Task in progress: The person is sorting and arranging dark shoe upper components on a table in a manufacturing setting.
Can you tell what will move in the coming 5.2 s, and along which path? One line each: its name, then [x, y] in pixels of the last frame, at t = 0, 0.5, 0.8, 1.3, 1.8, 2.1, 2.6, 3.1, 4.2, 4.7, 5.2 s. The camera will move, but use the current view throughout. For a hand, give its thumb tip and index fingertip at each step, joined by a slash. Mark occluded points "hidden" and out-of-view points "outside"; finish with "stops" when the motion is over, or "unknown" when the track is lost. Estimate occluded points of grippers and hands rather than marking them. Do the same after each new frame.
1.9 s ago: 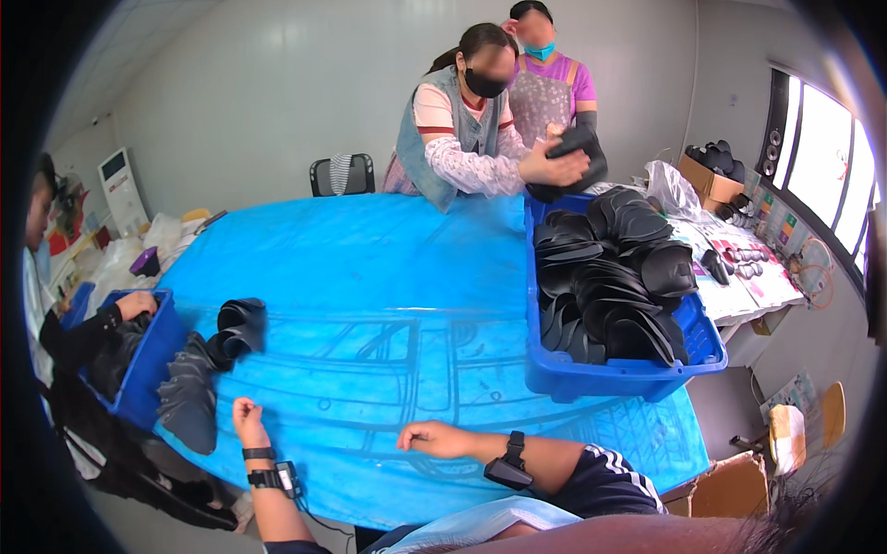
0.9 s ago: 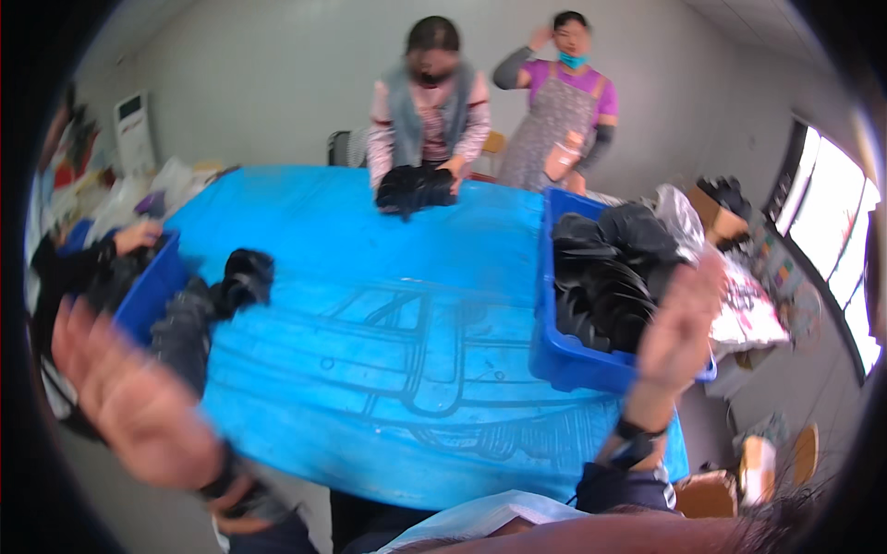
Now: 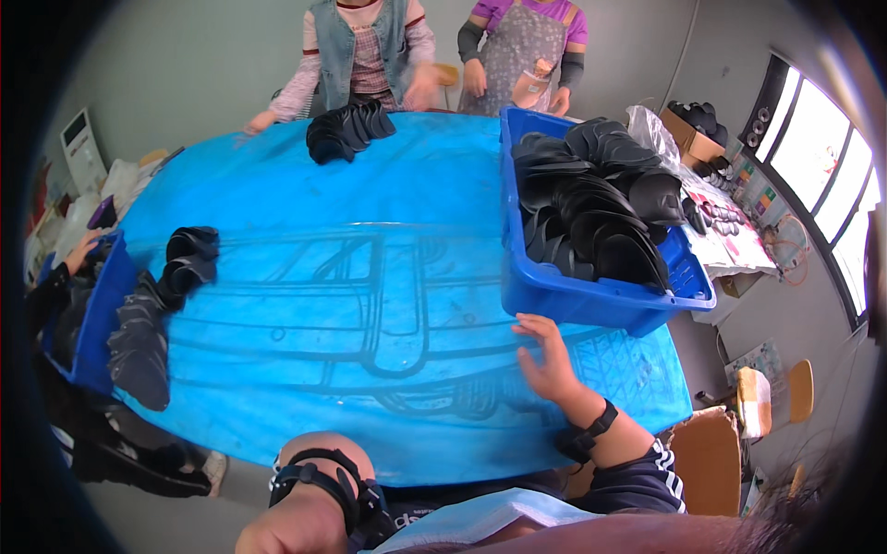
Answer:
right hand: [525, 345]/[522, 316] [519, 344]/[516, 316] [517, 348]/[513, 322] [514, 350]/[508, 326] [513, 353]/[504, 335] [537, 332]/[534, 316] [607, 297]/[611, 281] [601, 301]/[609, 282] [637, 309]/[631, 306] unknown

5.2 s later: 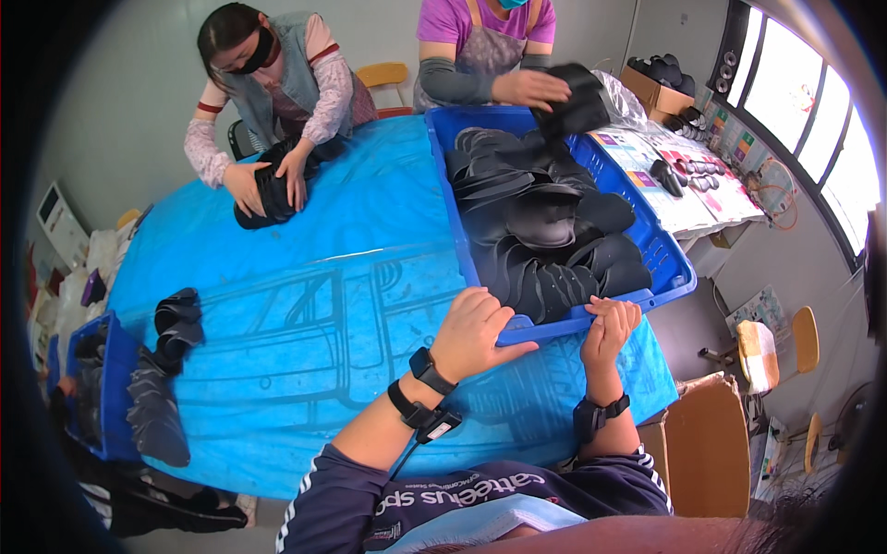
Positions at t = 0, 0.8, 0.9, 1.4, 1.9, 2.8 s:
right hand: [599, 310]/[592, 308] [612, 218]/[595, 197] [611, 219]/[593, 199] [612, 233]/[593, 200] [615, 226]/[595, 203] [613, 214]/[603, 200]

